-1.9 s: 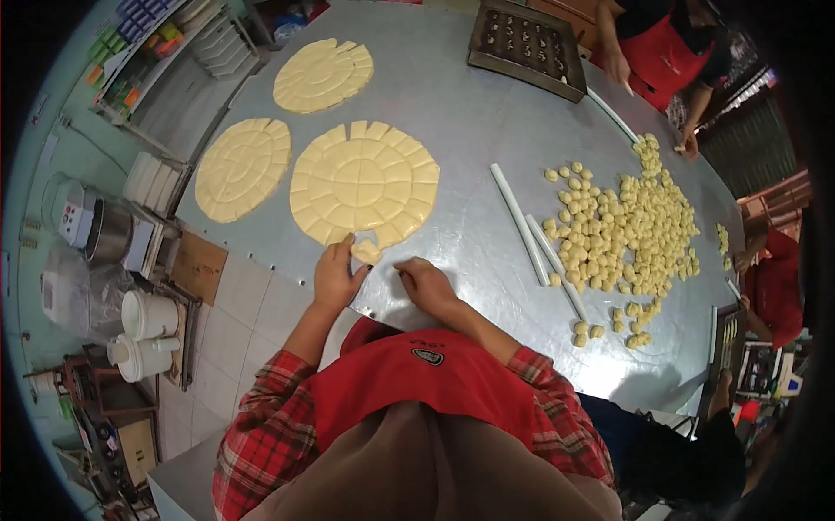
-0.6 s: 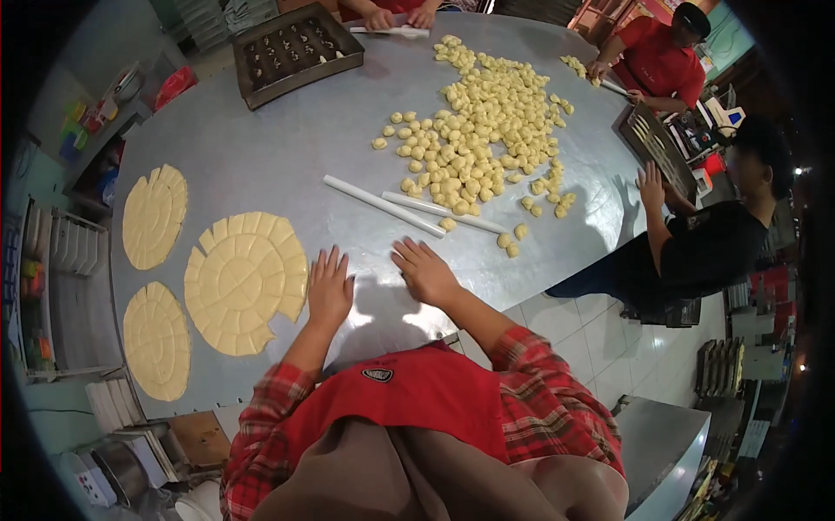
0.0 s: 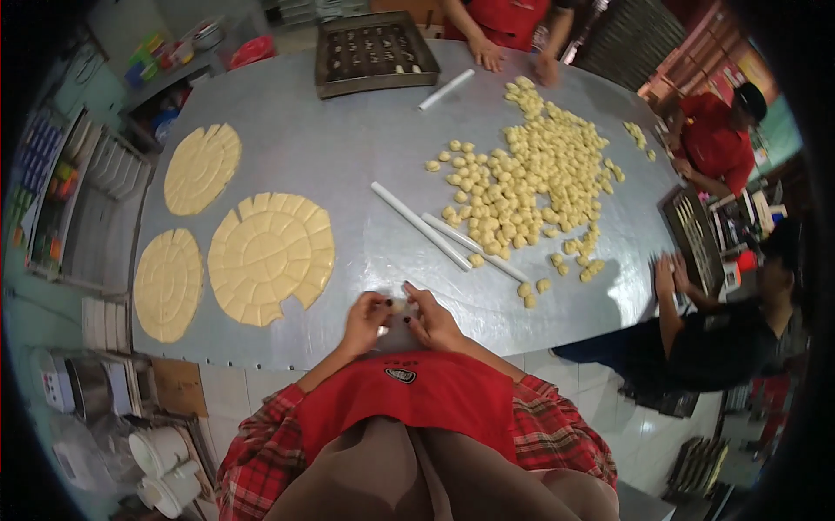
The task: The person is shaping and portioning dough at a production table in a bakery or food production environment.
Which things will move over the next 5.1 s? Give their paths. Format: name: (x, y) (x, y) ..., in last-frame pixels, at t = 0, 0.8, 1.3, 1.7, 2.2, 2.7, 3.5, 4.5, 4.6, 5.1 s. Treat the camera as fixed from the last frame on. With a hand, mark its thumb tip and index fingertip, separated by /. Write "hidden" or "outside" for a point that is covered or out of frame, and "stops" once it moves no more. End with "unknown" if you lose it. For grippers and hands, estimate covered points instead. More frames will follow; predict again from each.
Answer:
flat dough strip: hidden hidden (350, 199) (398, 215) (409, 266) (416, 253) stops
handful of dough balls: hidden hidden hidden hidden hidden hidden hidden (572, 271) (594, 255) (644, 165)
left hand: (386, 304)/(386, 300) (304, 239)/(308, 220) (334, 249)/(313, 212) (370, 247)/(345, 205) (359, 276)/(363, 270) (356, 324)/(362, 338) (381, 290)/(381, 263) (455, 309)/(459, 288) (454, 309)/(456, 288) (458, 309)/(465, 298)
right hand: (415, 323)/(406, 304) (321, 224)/(330, 211) (361, 181)/(371, 171) (407, 201)/(407, 185) (406, 254)/(398, 244) (367, 342)/(344, 322) (454, 304)/(452, 280) (542, 271)/(529, 274) (559, 260)/(546, 262) (620, 170)/(615, 171)

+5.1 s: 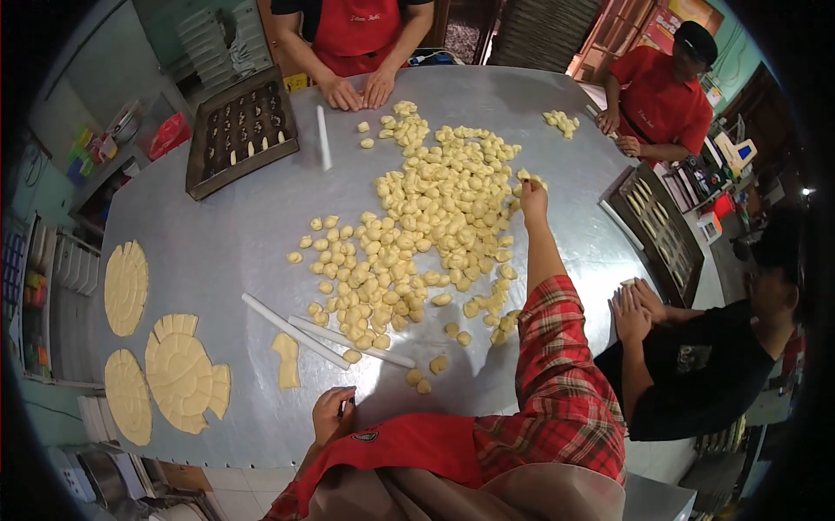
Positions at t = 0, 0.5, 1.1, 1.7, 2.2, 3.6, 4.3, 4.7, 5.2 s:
clump of dough balls: hidden hidden (488, 187) (578, 169) stops
left hand: (349, 402)/(351, 392) (344, 408)/(347, 399) (345, 408)/(347, 399) (336, 422)/(335, 412) (344, 413)/(345, 404) (354, 409)/(355, 402) (348, 416)/(343, 405) (345, 426)/(341, 415) (351, 422)/(345, 410)
right hand: (524, 176)/(520, 178) (480, 176)/(493, 182) (482, 197)/(485, 190) (581, 158)/(577, 173) (481, 176)/(487, 183) (584, 175)/(591, 176) (532, 162)/(536, 152) (561, 177)/(564, 174) (575, 183)/(577, 180)

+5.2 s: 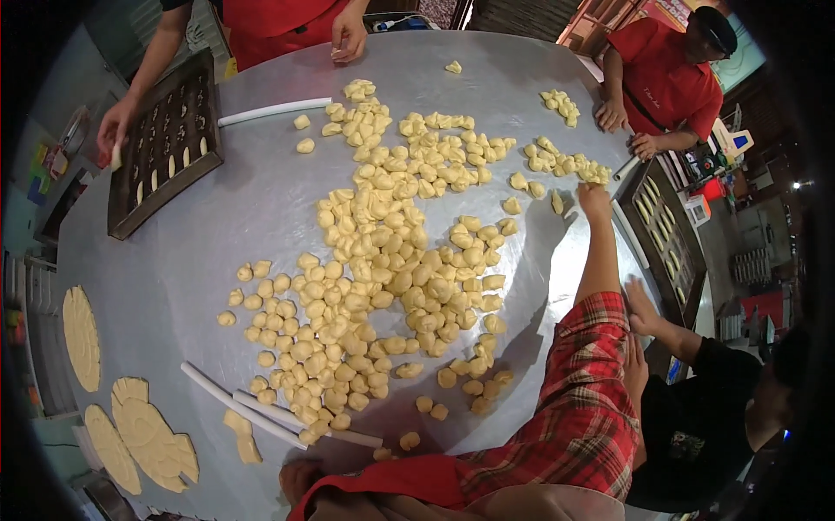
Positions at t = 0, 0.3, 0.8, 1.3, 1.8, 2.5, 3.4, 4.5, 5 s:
small bunch of dough balls: hidden hidden hidden (378, 218) (291, 204) (277, 213) stops
right hand: (588, 185)/(589, 180) (494, 200)/(490, 187) (420, 195)/(434, 180) (365, 240)/(376, 220) (290, 201)/(302, 194) (443, 228)/(444, 212) (431, 286)/(423, 272) (433, 227)/(429, 220) (373, 202)/(379, 189)

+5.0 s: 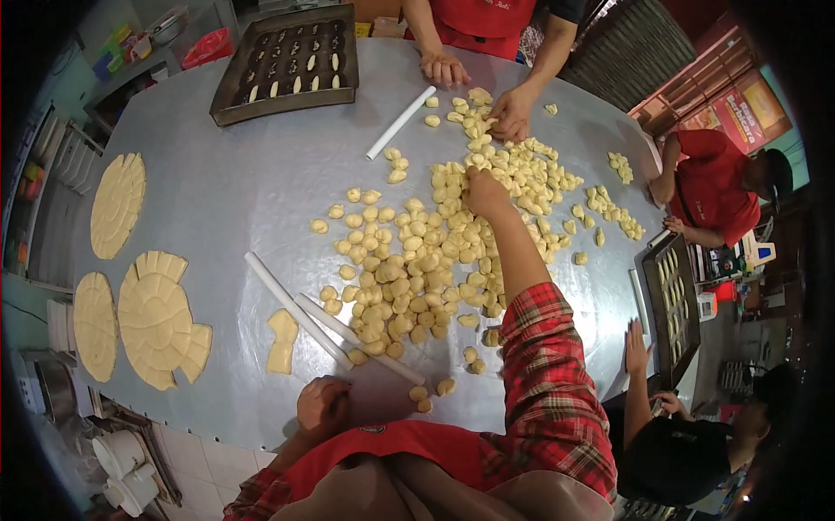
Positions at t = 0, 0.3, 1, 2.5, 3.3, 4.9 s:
left hand: (341, 398)/(345, 388) (342, 397)/(346, 388) (342, 397)/(346, 390) (343, 395)/(347, 385) (343, 393)/(347, 383) (420, 219)/(427, 208)
right hand: (466, 185)/(473, 177) (468, 135)/(468, 136) (472, 164)/(472, 155) (439, 196)/(434, 187) (441, 184)/(446, 181) (546, 272)/(546, 270)

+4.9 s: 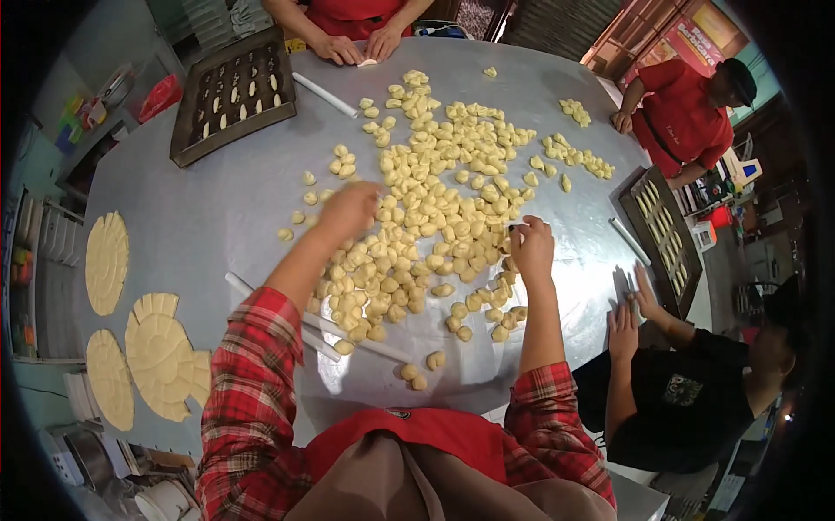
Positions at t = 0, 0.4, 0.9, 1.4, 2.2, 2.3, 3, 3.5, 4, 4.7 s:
left hand: (374, 205)/(379, 194) (403, 210)/(402, 202) (378, 203)/(381, 190) (411, 219)/(409, 212) (347, 260)/(350, 251) (343, 250)/(347, 240) (371, 273)/(371, 264) (361, 272)/(360, 259) (352, 247)/(354, 244) (386, 283)/(386, 269)
right hand: (511, 226)/(510, 224) (426, 231)/(425, 220) (460, 182)/(461, 173) (502, 204)/(499, 199) (461, 268)/(461, 258) (417, 287)/(416, 273) (492, 266)/(489, 249) (424, 266)/(418, 256) (387, 308)/(378, 283) (389, 174)/(383, 165)

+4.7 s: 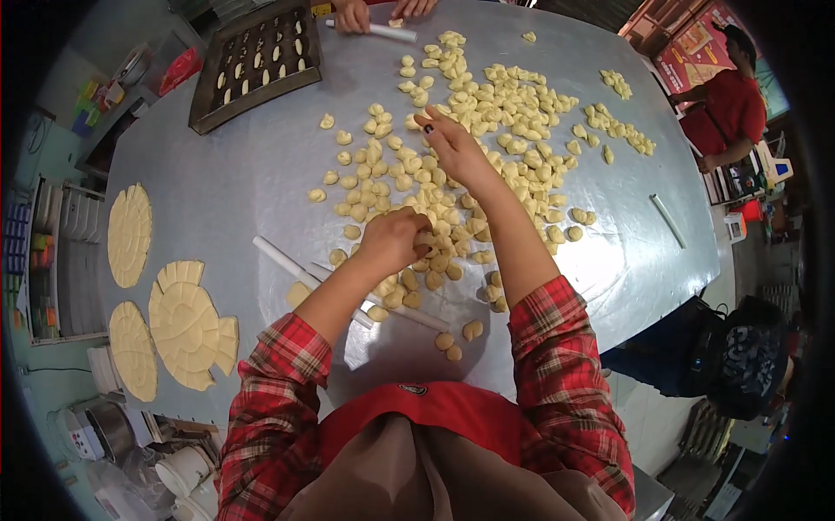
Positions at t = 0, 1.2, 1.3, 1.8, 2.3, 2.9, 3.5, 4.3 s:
left hand: (423, 249)/(422, 234) (416, 254)/(417, 243) (416, 243)/(416, 231) (416, 178)/(419, 170) (425, 214)/(440, 185) (348, 342)/(357, 320) (351, 350)/(358, 328) (339, 344)/(340, 334)
right hand: (428, 135)/(422, 126) (469, 241)/(465, 227) (514, 235)/(511, 224) (597, 249)/(591, 245) (535, 179)/(540, 165) (510, 200)/(510, 184) (527, 190)/(526, 183) (445, 334)/(445, 325)

